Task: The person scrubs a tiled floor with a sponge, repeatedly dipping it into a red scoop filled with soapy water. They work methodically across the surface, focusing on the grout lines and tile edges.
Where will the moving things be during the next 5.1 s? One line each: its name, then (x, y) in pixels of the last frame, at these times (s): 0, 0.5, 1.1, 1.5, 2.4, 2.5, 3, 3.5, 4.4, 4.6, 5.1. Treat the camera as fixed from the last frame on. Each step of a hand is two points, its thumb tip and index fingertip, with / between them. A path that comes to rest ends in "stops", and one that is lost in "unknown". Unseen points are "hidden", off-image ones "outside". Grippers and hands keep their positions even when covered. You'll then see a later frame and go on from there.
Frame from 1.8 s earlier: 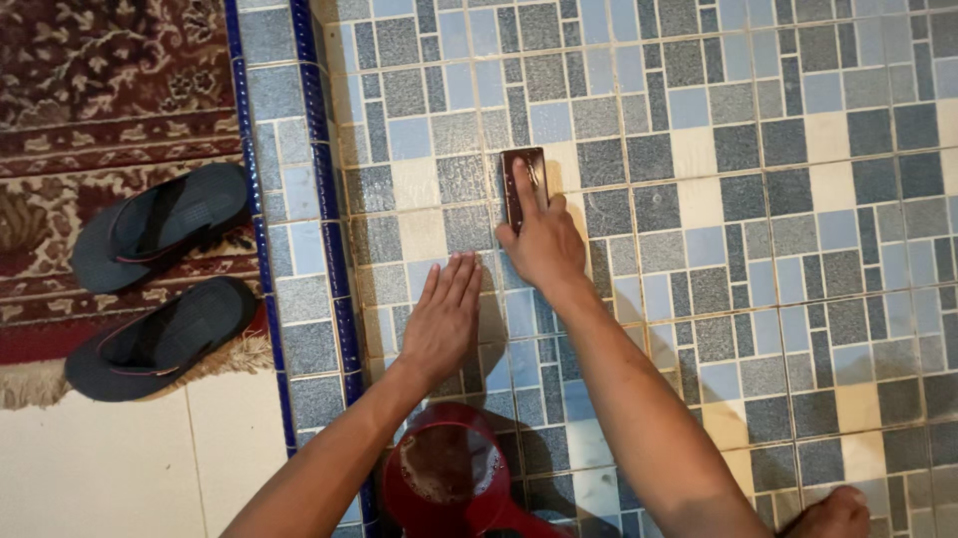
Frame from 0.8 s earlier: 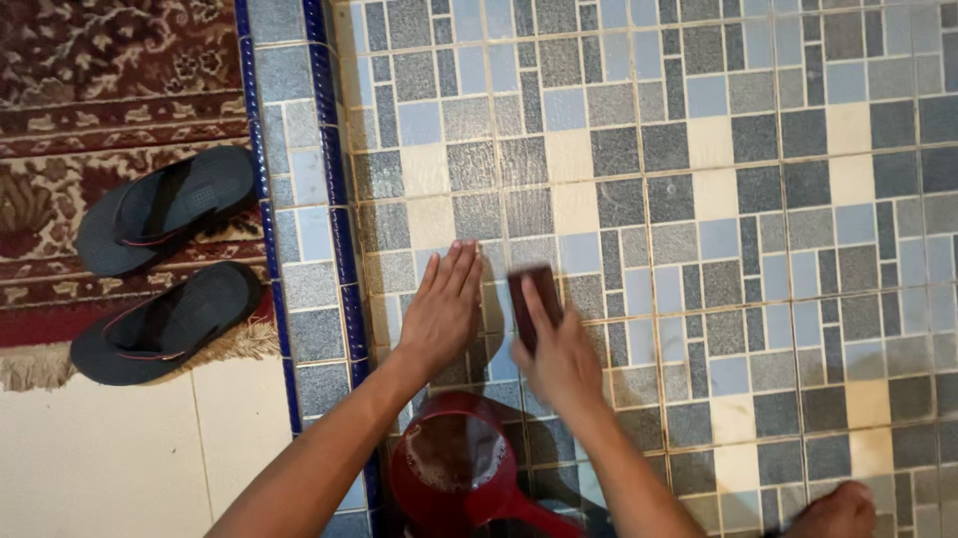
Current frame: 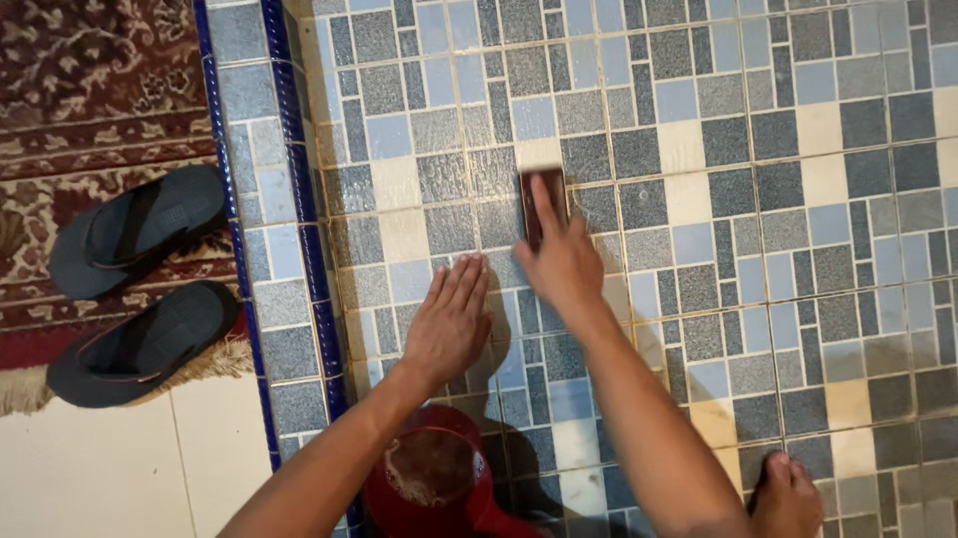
dark brown rectangular scrub brush: (545, 211) (543, 294) (548, 308) (551, 296) (566, 307) (548, 235) (570, 314) (579, 324) (544, 249) (540, 229) (526, 226)
right hand: (516, 250)/(542, 181) (513, 329)/(535, 258) (522, 350)/(542, 279) (525, 331)/(546, 259) (538, 341)/(558, 266) (522, 271)/(545, 201) (543, 351)/(563, 280) (553, 363)/(569, 288) (517, 283)/(537, 215) (513, 269)/(533, 197) (498, 260)/(516, 188)

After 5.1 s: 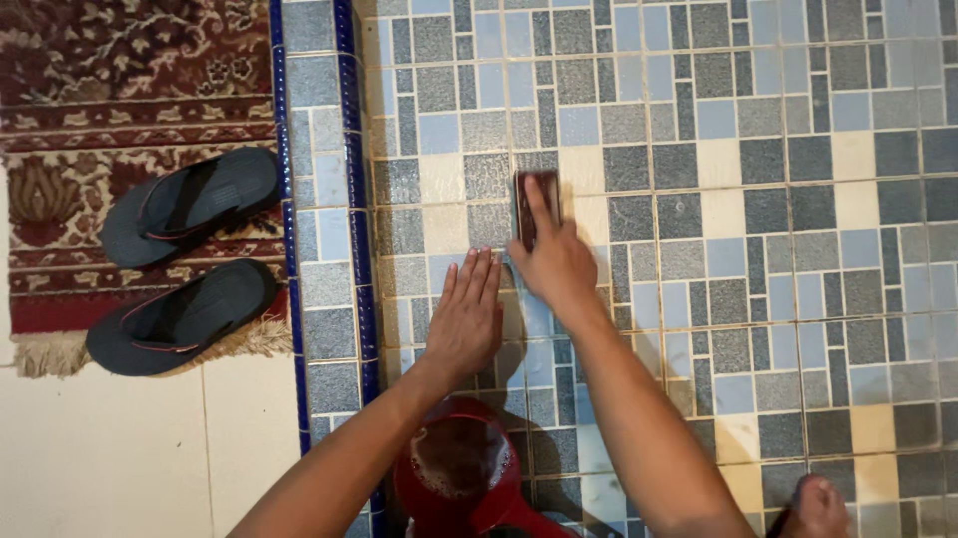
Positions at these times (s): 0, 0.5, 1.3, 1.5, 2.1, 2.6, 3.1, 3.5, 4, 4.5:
dark brown rectangular scrub brush: (539, 214) (552, 286) (570, 212) (574, 289) (575, 280) (577, 213) (573, 238) (569, 332) (566, 279) (571, 202)
left hand: (498, 306)/(492, 260) (506, 304)/(503, 261) (519, 307)/(516, 260) (521, 305)/(516, 259) (523, 306)/(517, 259) (523, 307)/(517, 258) (517, 301)/(515, 253) (505, 302)/(507, 252) stops
right hand: (509, 245)/(533, 176) (521, 312)/(549, 250) (537, 251)/(568, 184) (540, 320)/(570, 248) (544, 315)/(573, 246) (544, 250)/(575, 182) (543, 269)/(569, 201) (539, 366)/(564, 294) (536, 315)/(562, 243) (540, 245)/(569, 173)

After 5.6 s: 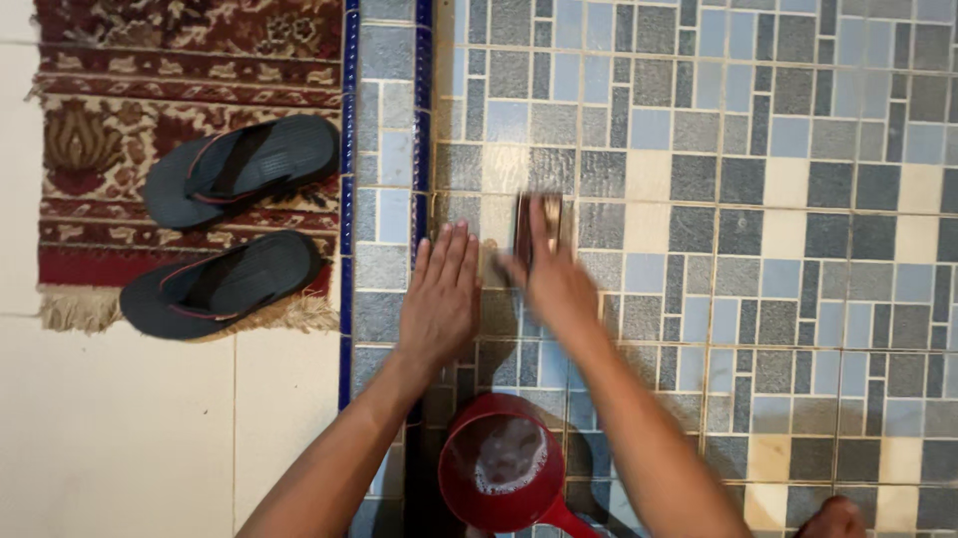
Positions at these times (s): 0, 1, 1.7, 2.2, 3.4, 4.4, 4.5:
dark brown rectangular scrub brush: (539, 236) (526, 291) (514, 251) (509, 282) (531, 315) (555, 346) (550, 343)
left hand: (476, 279)/(470, 235) (470, 268)/(461, 225) (467, 265)/(460, 221) (473, 273)/(460, 223) (486, 291)/(493, 242) (483, 404)/(494, 380) (479, 396)/(493, 376)
right hand: (504, 255)/(544, 202) (510, 307)/(518, 246) (500, 264)/(515, 212) (492, 290)/(500, 234) (511, 340)/(537, 279) (530, 394)/(586, 310) (528, 393)/(576, 305)

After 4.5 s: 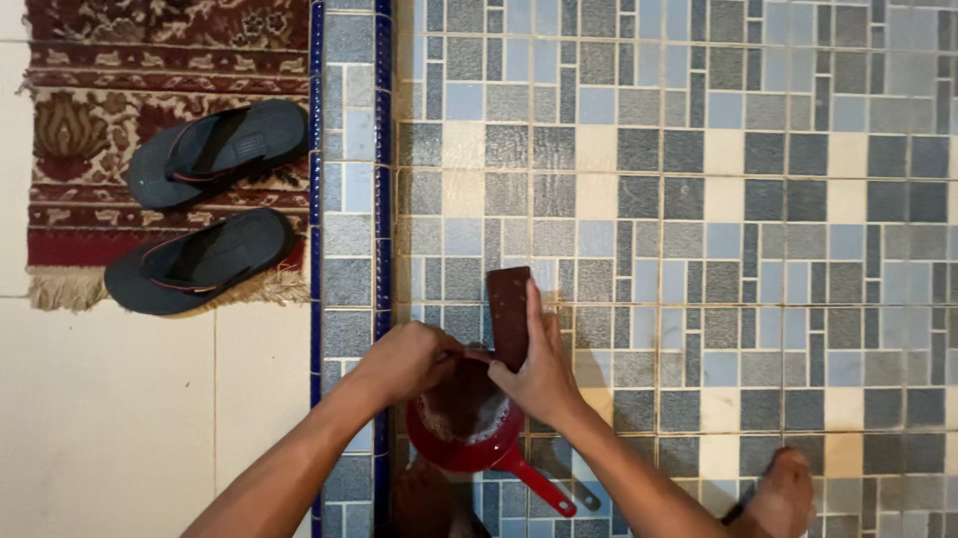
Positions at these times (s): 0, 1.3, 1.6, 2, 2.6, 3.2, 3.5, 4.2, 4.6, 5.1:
dark brown rectangular scrub brush: (513, 317) (685, 232) (659, 200) (642, 228) (621, 247) (622, 246) (628, 181) (629, 242) (632, 191) (628, 251)
red plastic water scoop: (464, 409) (690, 369) (656, 359) stops
left hand: (445, 369)/(459, 351) (645, 331)/(630, 321) (630, 254)/(605, 244) (599, 239)/(585, 232) (586, 246)/(580, 227) stops
right hand: (493, 367)/(538, 278) (672, 277)/(715, 201) (625, 224)/(674, 168) (629, 250)/(650, 200) (612, 265)/(615, 214) (611, 261)/(610, 209) (622, 192)/(624, 149) (625, 257)/(624, 208) (631, 203)/(635, 159) (634, 267)/(626, 220)

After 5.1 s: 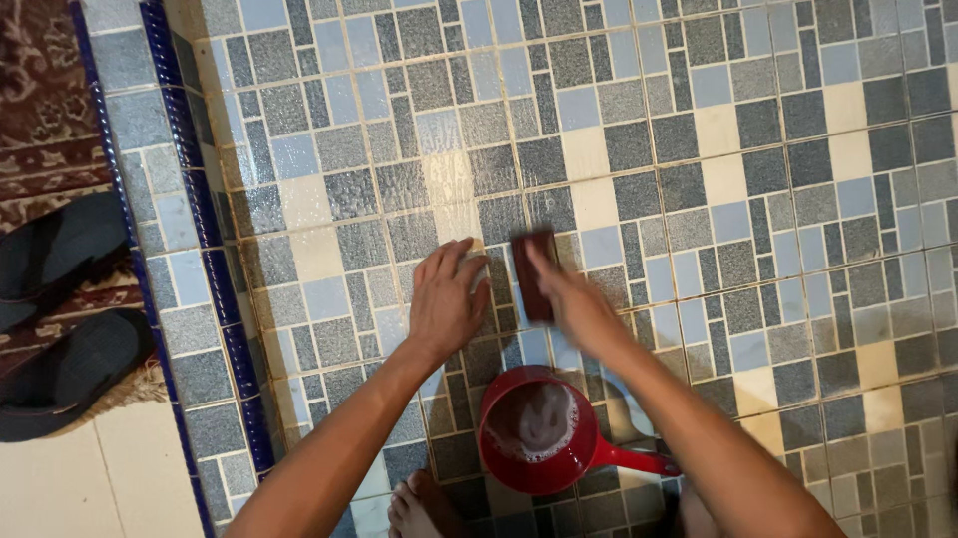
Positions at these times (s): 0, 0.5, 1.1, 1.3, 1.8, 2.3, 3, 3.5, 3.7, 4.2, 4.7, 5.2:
dark brown rectangular scrub brush: (537, 276) (539, 322) (530, 319) (517, 253) (535, 289) (531, 287) (526, 300) (523, 276) (527, 285) (539, 298) (536, 254) (536, 181)
left hand: (487, 286)/(485, 260) (484, 284)/(479, 258) (472, 278)/(477, 254) (472, 279)/(479, 255) (468, 280)/(478, 257) (466, 277)/(475, 256) (458, 279)/(470, 256) (468, 277)/(461, 241) (469, 276)/(460, 238) (471, 278)/(466, 244) (476, 281)/(472, 248) (477, 285)/(470, 249)
right hand: (548, 291)/(528, 246) (550, 339)/(524, 296) (534, 329)/(512, 286) (531, 265)/(503, 231) (510, 329)/(526, 257) (523, 319)/(517, 264) (520, 321)/(516, 267) (503, 301)/(530, 238) (505, 309)/(533, 245) (515, 324)/(553, 253) (512, 278)/(555, 202) (508, 205)/(554, 134)

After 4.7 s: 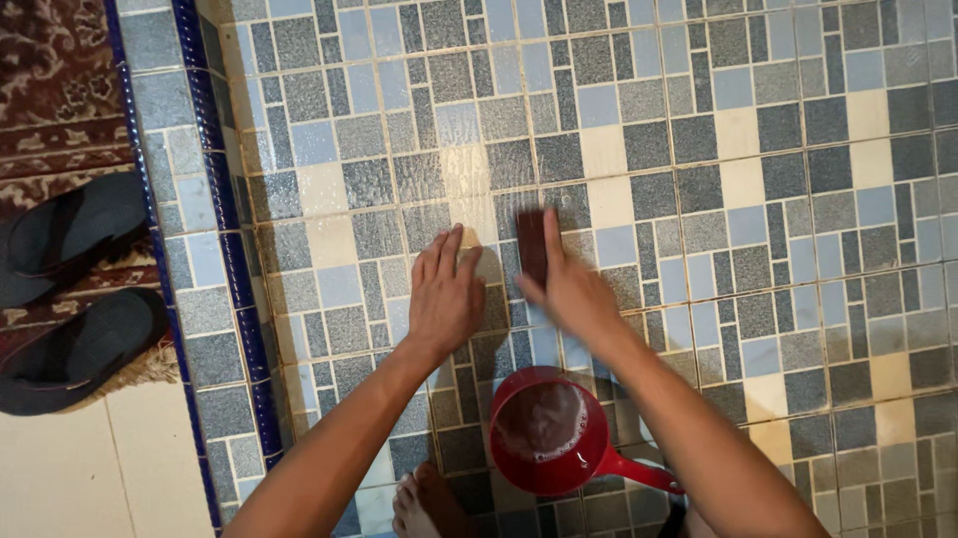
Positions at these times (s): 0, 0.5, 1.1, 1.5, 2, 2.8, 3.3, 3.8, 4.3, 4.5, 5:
dark brown rectangular scrub brush: (539, 256) (539, 183) (518, 201) (519, 310) (520, 303) (537, 285) (550, 291) (526, 228) (525, 198) (516, 281) (512, 214)
left hand: (479, 282)/(475, 249) (479, 286)/(473, 251) (478, 288)/(470, 250) (467, 283)/(460, 245) (464, 287)/(466, 245) (459, 295)/(465, 246) stops
right hand: (515, 279)/(558, 204) (511, 207)/(558, 136) (493, 219)/(537, 157) (501, 330)/(533, 260) (502, 322)/(535, 252) (517, 304)/(545, 235) (530, 311)/(551, 244) (513, 253)/(529, 182) (505, 226)/(527, 153) (504, 302)/(516, 232) (486, 225)/(524, 164)

